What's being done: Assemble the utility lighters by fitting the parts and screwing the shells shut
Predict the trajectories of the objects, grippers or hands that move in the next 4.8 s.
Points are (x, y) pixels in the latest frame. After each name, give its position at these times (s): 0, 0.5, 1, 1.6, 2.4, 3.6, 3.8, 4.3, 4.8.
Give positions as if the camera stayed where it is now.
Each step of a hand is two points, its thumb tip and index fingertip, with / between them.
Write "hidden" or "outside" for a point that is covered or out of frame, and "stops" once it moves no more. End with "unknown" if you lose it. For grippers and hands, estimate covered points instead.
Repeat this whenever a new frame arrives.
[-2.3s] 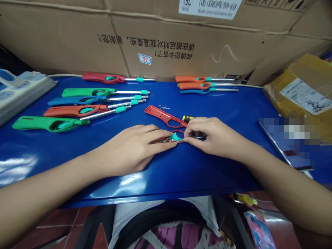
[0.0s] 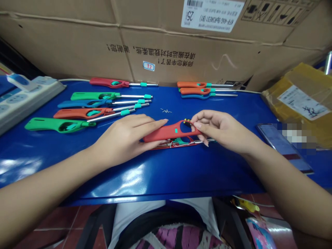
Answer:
red lighter shell cover: (171, 131) (173, 136) (172, 141) (171, 141) (171, 142) (171, 140) (172, 141) (170, 135) (168, 132)
red lighter body with green trigger and metal tube: (174, 144) (173, 145) (171, 146) (170, 146) (171, 147) (172, 144) (172, 145) (170, 139) (168, 136)
left hand: (161, 141)/(167, 123) (166, 145)/(167, 135) (159, 149)/(162, 142) (157, 147)/(160, 141) (157, 151)/(159, 142) (163, 145)/(159, 142) (164, 147)/(159, 146) (161, 140)/(156, 140) (168, 139)/(173, 131)
right hand: (191, 126)/(191, 125) (184, 143)/(182, 131) (183, 146)/(179, 138) (182, 146)/(179, 137) (180, 149)/(179, 139) (183, 146)/(182, 143) (183, 145)/(185, 146) (187, 139)/(188, 138) (185, 142)/(175, 130)

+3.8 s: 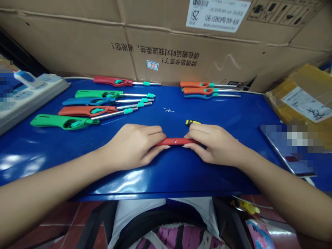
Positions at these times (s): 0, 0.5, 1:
red lighter shell cover: (174, 140) (173, 133) (171, 131)
red lighter body with green trigger and metal tube: (174, 144) (173, 138) (171, 135)
left hand: (167, 146)/(161, 145) (164, 139)/(159, 138) (171, 138)/(176, 130)
right hand: (185, 145)/(188, 145) (189, 138)/(191, 137) (188, 141)/(178, 129)

